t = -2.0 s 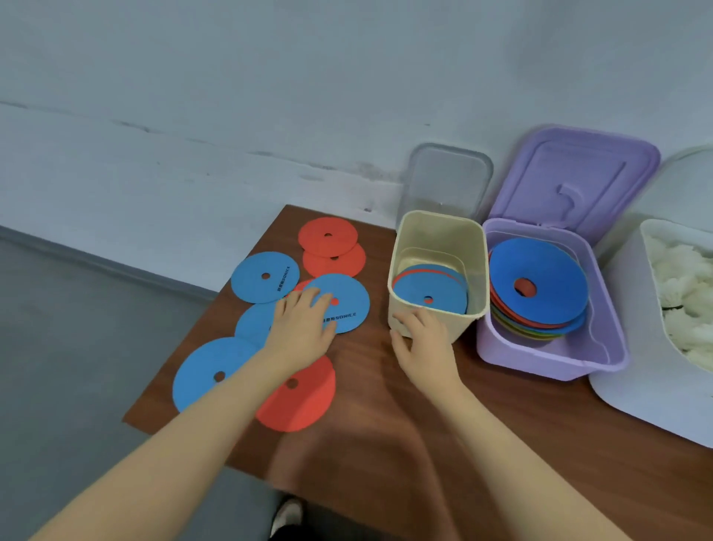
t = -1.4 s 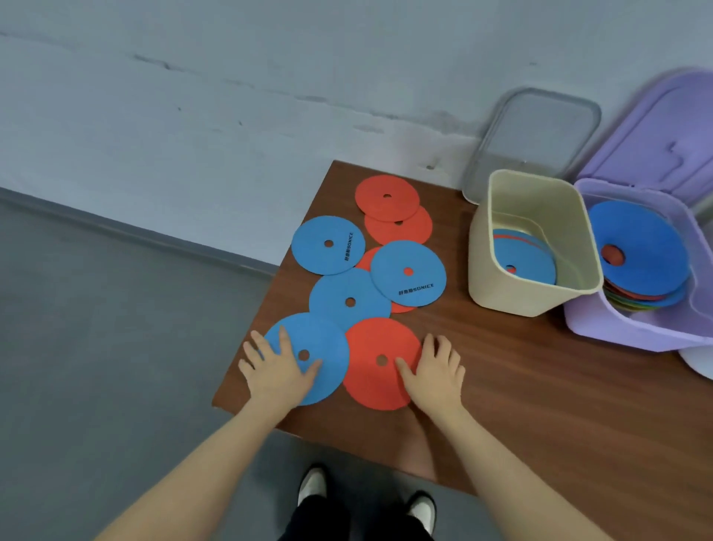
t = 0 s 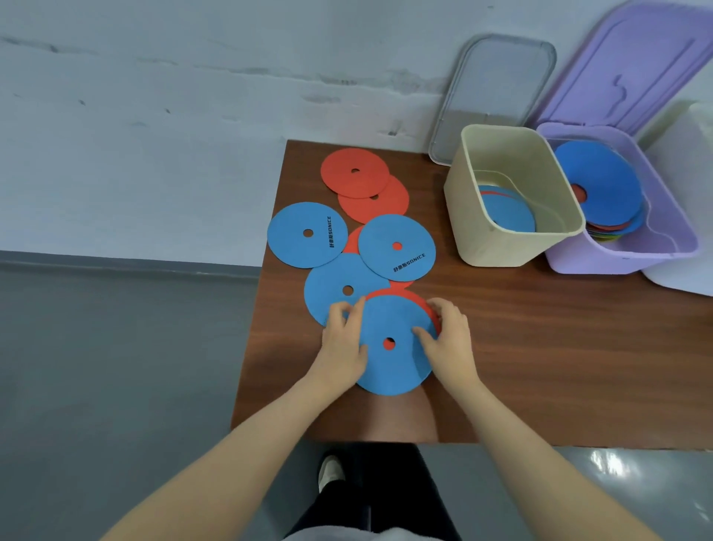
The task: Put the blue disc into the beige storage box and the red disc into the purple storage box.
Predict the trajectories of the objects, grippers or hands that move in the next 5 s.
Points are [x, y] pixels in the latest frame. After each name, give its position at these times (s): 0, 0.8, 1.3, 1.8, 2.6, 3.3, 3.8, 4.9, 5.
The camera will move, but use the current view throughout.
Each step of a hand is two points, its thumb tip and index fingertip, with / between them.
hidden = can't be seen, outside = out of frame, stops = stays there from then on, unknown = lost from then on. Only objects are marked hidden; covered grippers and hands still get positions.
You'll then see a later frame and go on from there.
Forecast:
blue disc: [390, 344] [389, 250] [391, 263] [414, 284] [436, 313] [449, 307] [486, 218] [504, 211] [504, 211]
red disc: [396, 331] [390, 250] [397, 258] [420, 281] [437, 306] [451, 297] [487, 207] [485, 176] [485, 176]
blue disc with black lettering: [397, 248] [397, 248] [403, 253] [426, 277] [432, 300] [450, 291] [488, 201] hidden hidden
left hand: [361, 343]/[360, 294] [379, 250]/[368, 218] [379, 252]/[380, 211] [405, 277]/[395, 236] [422, 305]/[413, 268] [432, 305]/[431, 244] [479, 208]/[477, 135] [436, 180]/[432, 143] [409, 194]/[404, 157]
right hand: [415, 327]/[426, 302] [406, 251]/[433, 229] [410, 264]/[435, 238] [446, 280]/[459, 258] [451, 304]/[472, 288] [481, 298]/[491, 272] [528, 205]/[545, 167] [492, 178]/[490, 160] [466, 186]/[465, 165]

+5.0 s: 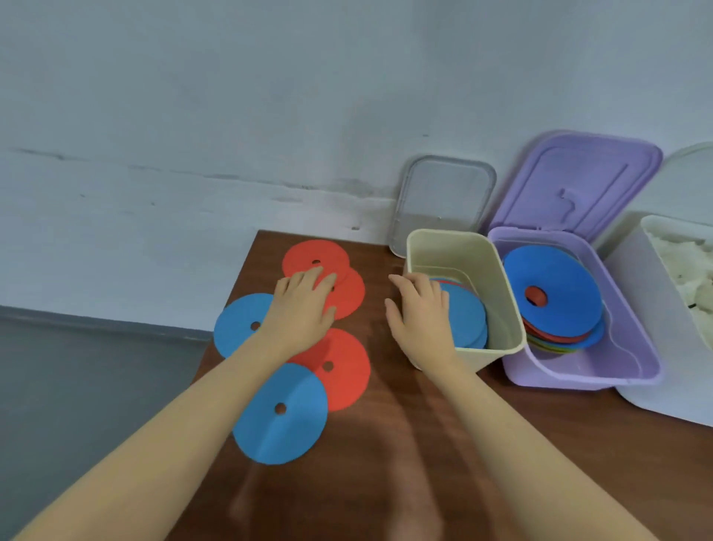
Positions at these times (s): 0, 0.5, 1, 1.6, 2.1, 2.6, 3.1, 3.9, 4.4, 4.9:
blue disc: [280, 412] [284, 411] [289, 407] [331, 377] [315, 373] [265, 337] [261, 347] [286, 325] [440, 278] [452, 320]
red disc: [329, 367] [329, 367] [329, 367] [329, 368] [314, 364] [262, 328] [256, 338] [286, 319] [442, 270] [452, 280]
blue disc with black lettering: [254, 327] [254, 327] [254, 327] [254, 327] [254, 327] [254, 327] [249, 341] [273, 324] [440, 276] hidden
left hand: [333, 306]/[332, 269] [248, 426]/[245, 371] [259, 450]/[261, 380] [311, 403]/[301, 350] [281, 376]/[283, 332] [230, 332]/[216, 298] [231, 351]/[223, 316] [254, 327]/[240, 277] [417, 270]/[408, 224] [415, 267]/[410, 240]
right hand: [389, 302]/[392, 280] [287, 404]/[321, 362] [306, 398]/[310, 367] [346, 377]/[366, 353] [337, 373]/[342, 348] [277, 334]/[299, 314] [270, 345]/[283, 313] [303, 330]/[314, 288] [467, 284]/[489, 248] [473, 287]/[481, 259]

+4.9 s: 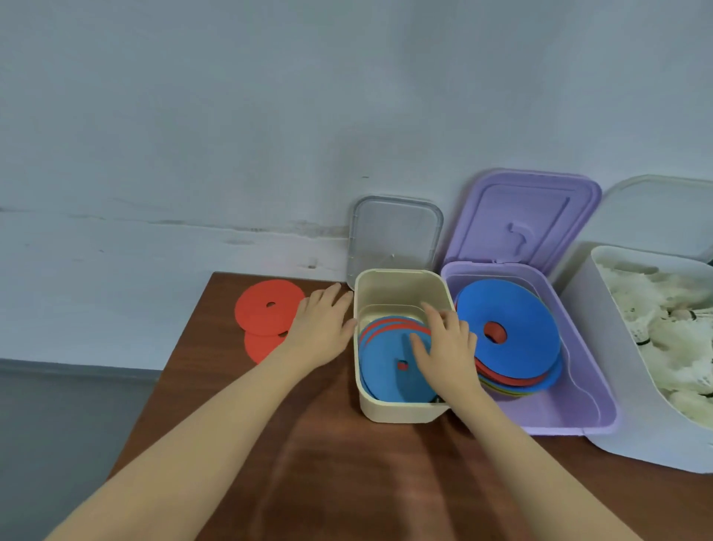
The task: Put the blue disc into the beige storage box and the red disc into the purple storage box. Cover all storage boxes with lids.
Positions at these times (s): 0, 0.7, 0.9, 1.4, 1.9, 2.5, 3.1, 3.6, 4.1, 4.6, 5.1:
red disc: [271, 306] [270, 303] [277, 306] [287, 335] [292, 350] [278, 368] [266, 365] [367, 304] [413, 356] stops
red disc: [275, 338] [275, 338] [280, 332] [284, 340] [286, 355] [272, 378] [265, 377] [371, 316] [415, 362] stops
left hand: [355, 314]/[351, 284] [253, 312]/[254, 288] [262, 309]/[259, 284] [274, 340]/[272, 307] [268, 349]/[271, 320] [264, 377]/[260, 330] [248, 366]/[240, 315] [346, 306]/[336, 248] [390, 329]/[379, 289] [381, 240]/[366, 201] [377, 220]/[364, 196]
right hand: [416, 331]/[424, 301] [285, 321]/[302, 299] [289, 337]/[314, 316] [297, 332]/[322, 318] [284, 352]/[326, 334] [289, 379]/[301, 341] [285, 366]/[291, 328] [399, 310]/[405, 272] [443, 335]/[444, 309] [432, 246]/[441, 212] [415, 241]/[437, 207]

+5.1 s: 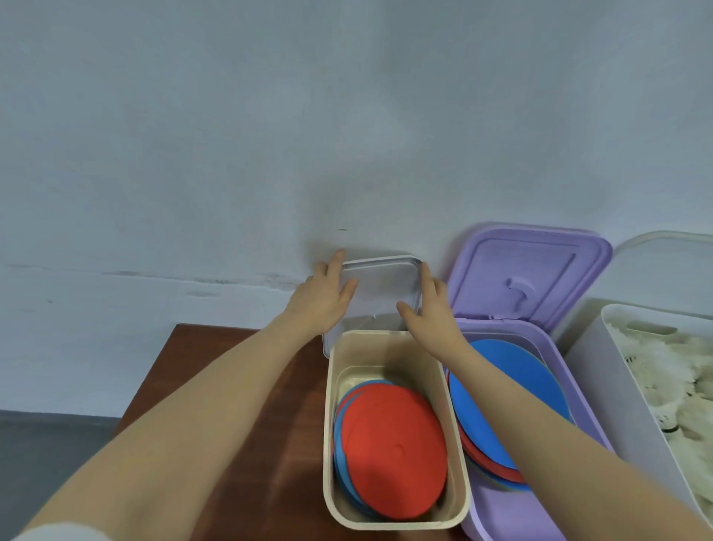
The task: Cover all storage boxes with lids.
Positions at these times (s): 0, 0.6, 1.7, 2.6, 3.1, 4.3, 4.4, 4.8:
light gray lid: [374, 303] [379, 306] [385, 427] [383, 429] [383, 429] [386, 426] [385, 426] [386, 433]
left hand: [354, 278]/[341, 248] [344, 279]/[347, 266] outside/[360, 453] [362, 528]/[348, 482] [364, 450]/[353, 400] [366, 397]/[350, 352] [364, 391]/[351, 348] [442, 355]/[429, 315]
right hand: [399, 301]/[423, 261] [408, 297]/[422, 262] [432, 522]/[437, 492] outside/[440, 528] [417, 456]/[423, 416] [403, 388]/[414, 355] [414, 386]/[419, 355] [515, 364]/[515, 328]

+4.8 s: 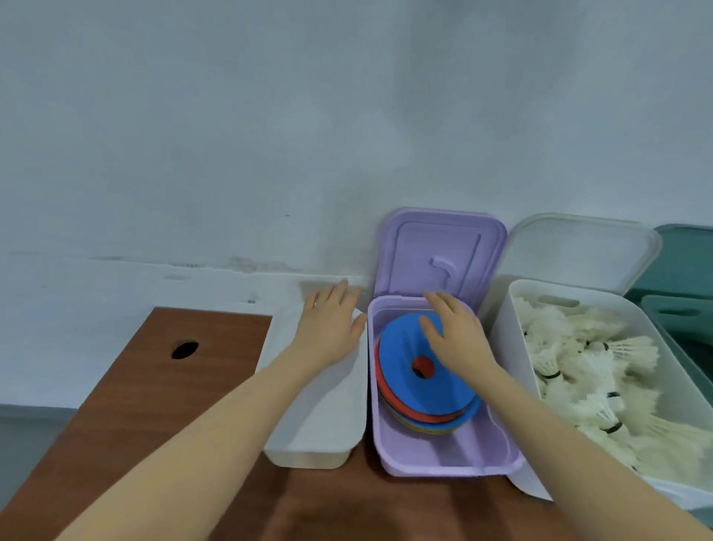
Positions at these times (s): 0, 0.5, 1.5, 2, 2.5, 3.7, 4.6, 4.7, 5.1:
purple lid with handle: [439, 261] [445, 257] [456, 258] [448, 340] [439, 372] [437, 372] [421, 376] stops
left hand: [362, 309]/[356, 279] [426, 247]/[411, 203] [430, 241]/[414, 201] [434, 389]/[405, 343] [421, 467]/[400, 450] [419, 461]/[412, 402] [571, 312]/[550, 276] [581, 291]/[569, 251] [568, 252]/[553, 209]
right hand: [424, 317]/[427, 290] [482, 264]/[504, 221] [517, 252]/[531, 209] [528, 390]/[515, 364] [486, 474]/[473, 437] [475, 474]/[469, 442] [643, 328]/[633, 297] [666, 303]/[663, 269] [642, 272]/[664, 234]

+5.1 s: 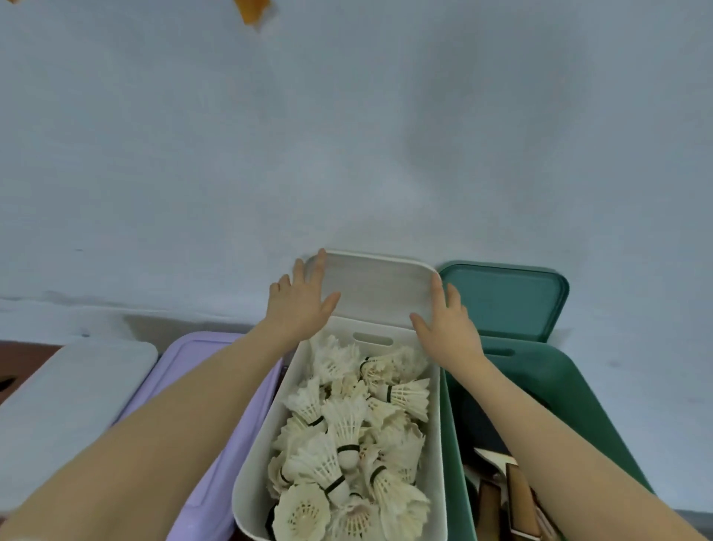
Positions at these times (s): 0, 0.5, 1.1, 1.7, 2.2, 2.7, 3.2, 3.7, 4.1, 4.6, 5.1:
large white lid: [372, 292] [368, 289] [324, 294] [363, 289] [374, 289] [342, 292] [329, 272] [333, 255] [350, 368] [346, 435] [346, 443]
left hand: [336, 290]/[320, 247] [336, 281]/[318, 240] [306, 296]/[297, 261] [313, 290]/[296, 253] [331, 288]/[312, 253] [299, 281]/[280, 250] [283, 245]/[258, 210] [258, 212]/[235, 179] [285, 368]/[272, 341] outside/[284, 442] outside/[286, 455]
right hand: [413, 312]/[436, 272] [412, 302]/[437, 263] [408, 305]/[413, 265] [406, 291]/[434, 257] [416, 298]/[439, 264] [393, 288]/[408, 256] [382, 260]/[400, 224] [406, 234]/[433, 193] [416, 400]/[434, 367] outside/[394, 492] outside/[392, 511]

